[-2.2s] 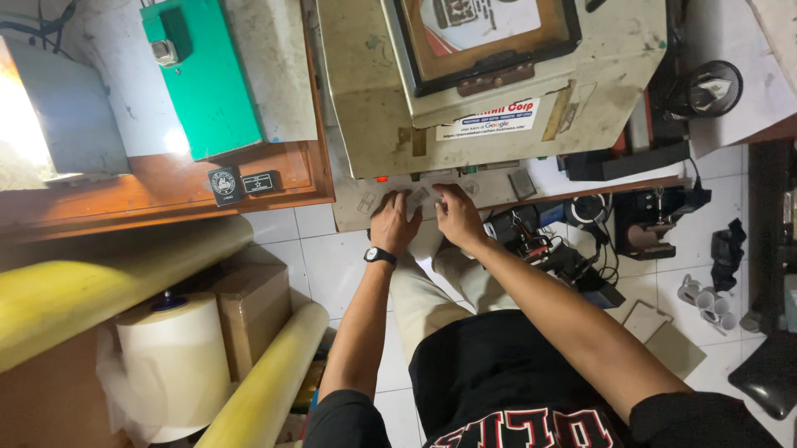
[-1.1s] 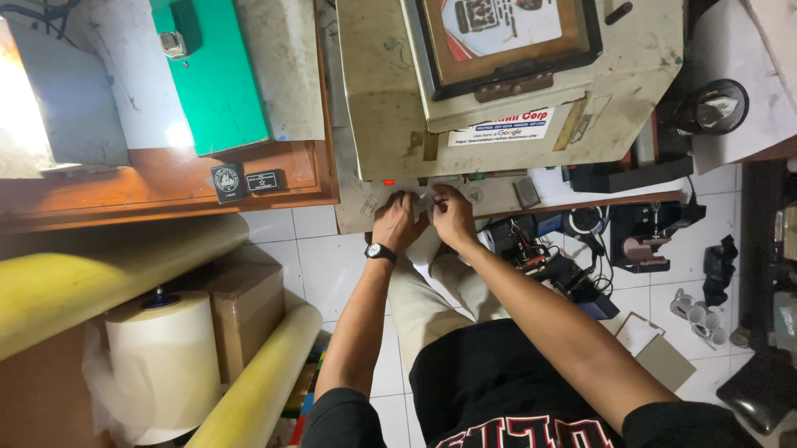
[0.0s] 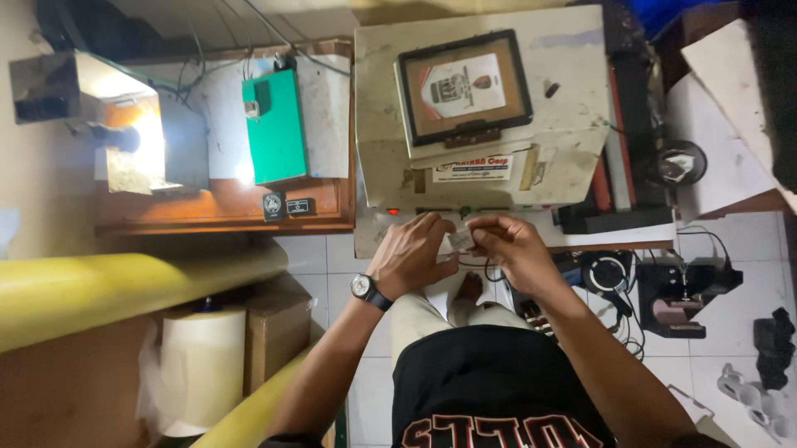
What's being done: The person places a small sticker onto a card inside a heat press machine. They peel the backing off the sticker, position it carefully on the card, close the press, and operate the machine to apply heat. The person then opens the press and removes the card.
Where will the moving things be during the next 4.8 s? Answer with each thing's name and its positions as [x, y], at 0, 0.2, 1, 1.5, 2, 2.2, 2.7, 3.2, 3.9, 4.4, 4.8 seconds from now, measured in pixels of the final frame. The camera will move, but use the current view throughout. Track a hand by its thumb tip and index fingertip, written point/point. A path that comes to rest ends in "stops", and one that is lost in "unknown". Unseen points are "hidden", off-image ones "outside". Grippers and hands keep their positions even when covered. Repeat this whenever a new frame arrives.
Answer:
small translucent printed sticker: [461, 239] [482, 230] [502, 173] [513, 165] [490, 127] [488, 118] [456, 85] [454, 82] [457, 79] [495, 64] [497, 61]
small gray rectangular backing pad: [446, 245] [465, 237] hidden hidden hidden hidden hidden hidden hidden [454, 80] [455, 66]
black-framed hinged glass press lid: [464, 87] [464, 87] [466, 85] [457, 3] outside outside stops
left hand: [458, 264]/[450, 239] [475, 255]/[471, 230] [428, 150]/[432, 134] [414, 11]/[417, 2] outside outside [448, 114]/[448, 68] [444, 109]/[449, 58] [444, 110]/[445, 66] [446, 108]/[448, 52] [447, 91]/[440, 42]
right hand: [476, 242]/[473, 230] [495, 236]/[494, 221] [511, 180]/[517, 167] [523, 173]/[529, 159] [501, 136]/[501, 127] [499, 127]/[500, 116] [468, 90]/[469, 77] [468, 87]/[467, 79] [469, 87]/[472, 81] [506, 73]/[510, 67] [511, 72]/[514, 63]

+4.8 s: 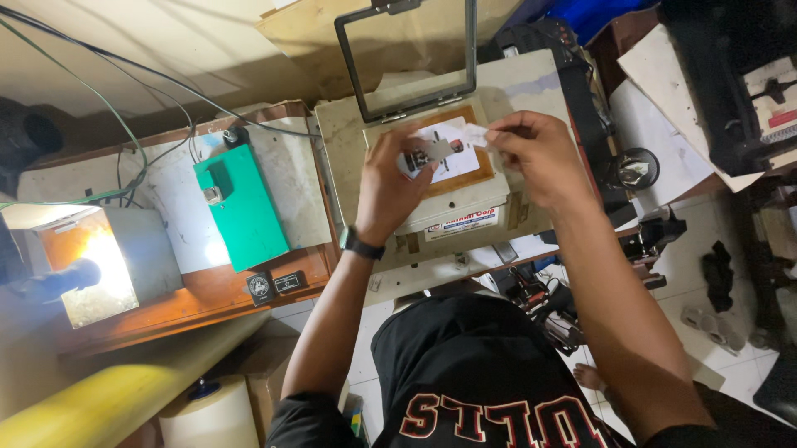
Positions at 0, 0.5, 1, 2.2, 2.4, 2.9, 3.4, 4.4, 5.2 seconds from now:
small translucent printed sticker: [476, 134] [521, 126] [509, 141] [431, 152] [431, 153] [445, 145] [449, 143] [431, 159] [424, 154]
small gray rectangular backing pad: [438, 149] [463, 141] [427, 157] [425, 157] [424, 157] [425, 155] [425, 155] [416, 155] hidden
left hand: [434, 172]/[421, 130] [436, 165]/[450, 150] [422, 183]/[413, 159] [430, 179]/[415, 145] [430, 179]/[414, 146] [430, 179]/[419, 145] [427, 179]/[413, 139] stops
right hand: [493, 144]/[493, 134] [534, 139]/[538, 129] [524, 153]/[525, 146] [440, 155]/[441, 151] [443, 154]/[439, 149] [459, 145]/[453, 139] [459, 144]/[456, 139] [442, 155]/[441, 154] [438, 155]/[437, 151]

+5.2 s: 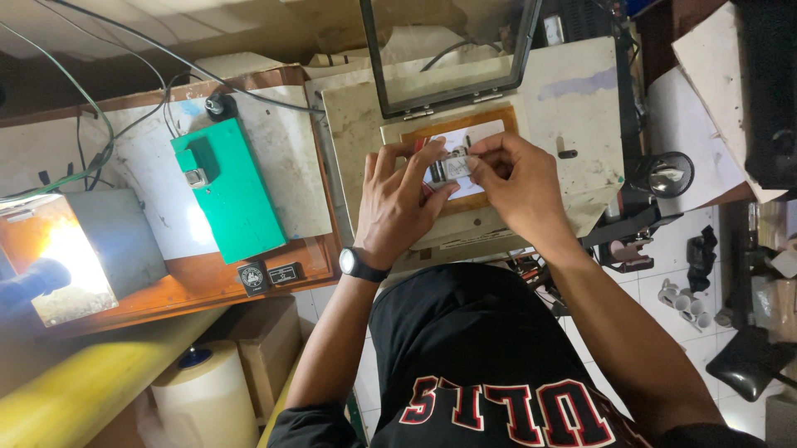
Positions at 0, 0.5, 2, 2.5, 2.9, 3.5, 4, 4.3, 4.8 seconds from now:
left hand: [454, 190]/[444, 147] [454, 190]/[445, 148] [456, 182]/[456, 180] [458, 177]/[452, 170] [457, 172]/[454, 166] [457, 175]/[456, 162] [458, 173]/[452, 156] [453, 173]/[447, 151] [450, 173]/[444, 150]
right hand: [471, 168]/[470, 162] [474, 170]/[473, 164] [488, 177]/[487, 169] [480, 184]/[482, 168] [475, 181]/[482, 165] stops

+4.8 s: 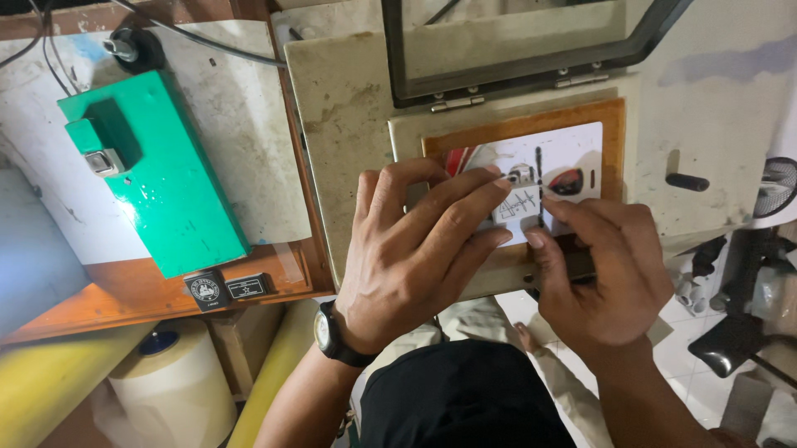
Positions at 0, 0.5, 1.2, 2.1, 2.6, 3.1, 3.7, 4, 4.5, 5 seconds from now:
left hand: [509, 234]/[503, 190] [508, 232]/[506, 190] [511, 235]/[503, 191] [514, 231]/[514, 205] [511, 231]/[514, 211] [515, 234]/[501, 195] [512, 235]/[503, 208] [512, 234]/[501, 199] [510, 236]/[505, 217] [510, 234]/[504, 205]

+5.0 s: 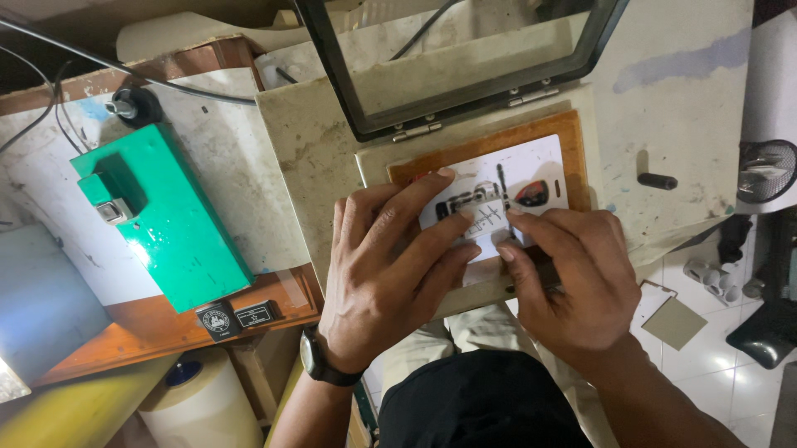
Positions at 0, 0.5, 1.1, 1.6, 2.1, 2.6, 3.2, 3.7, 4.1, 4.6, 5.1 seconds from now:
black-framed hinged glass press lid: [460, 47] [460, 47] [460, 47] [460, 47] [460, 47] outside [531, 112] [503, 195] [493, 191] [490, 187] [486, 196]
left hand: [477, 250]/[467, 223] [477, 252]/[469, 224] [477, 250]/[469, 227] [475, 249]/[469, 223] [397, 229]/[370, 214] [291, 42]/outside [359, 247]/[351, 216] [403, 363]/[426, 349] [403, 342]/[427, 330] [473, 336]/[487, 302] [485, 371]/[512, 314]
right hand: [509, 247]/[518, 221] [507, 247]/[518, 221] [506, 244]/[516, 222] [507, 247]/[516, 223] [622, 205]/[631, 187] outside [748, 133]/[764, 76] [625, 276]/[627, 269] [607, 264]/[603, 263] [594, 257]/[593, 268] [599, 265]/[582, 276]

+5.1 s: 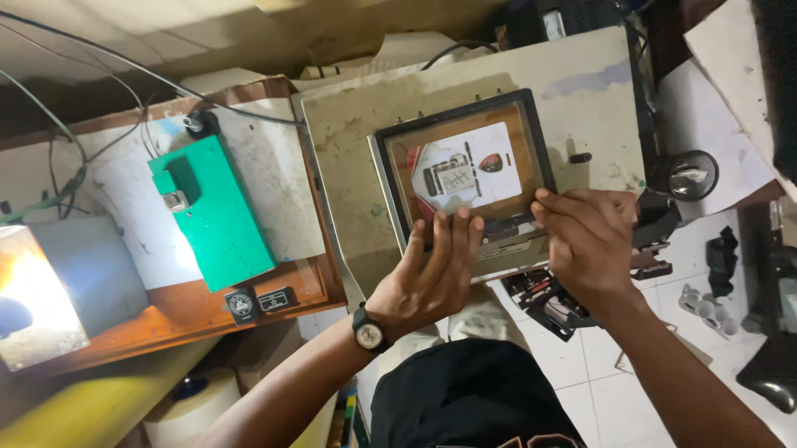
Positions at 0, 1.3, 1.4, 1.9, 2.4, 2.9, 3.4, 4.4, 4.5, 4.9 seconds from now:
black-framed hinged glass press lid: [464, 172] [462, 167] [467, 173] [466, 172] [461, 174] [473, 186] [475, 191] [476, 192] [474, 184] [466, 177]
small black cylindrical locking knob: [580, 158] [580, 158] [580, 158] [590, 193] [514, 265] hidden hidden hidden hidden hidden
left hand: [461, 267]/[478, 228] [494, 277]/[512, 243] [491, 275]/[515, 247] [483, 270]/[498, 257] [480, 254]/[471, 251] [468, 231]/[483, 222] [465, 236]/[481, 235] [487, 240]/[487, 237] [494, 242]/[485, 243] [486, 259]/[475, 250]
right hand: [545, 212]/[533, 220] [556, 229]/[538, 221] [588, 209]/[575, 192] [578, 200]/[591, 192] [515, 282]/[522, 273] [488, 263]/[485, 256] [469, 256]/[477, 250] [479, 280]/[494, 265] [525, 298]/[526, 284] [516, 283]/[514, 272]

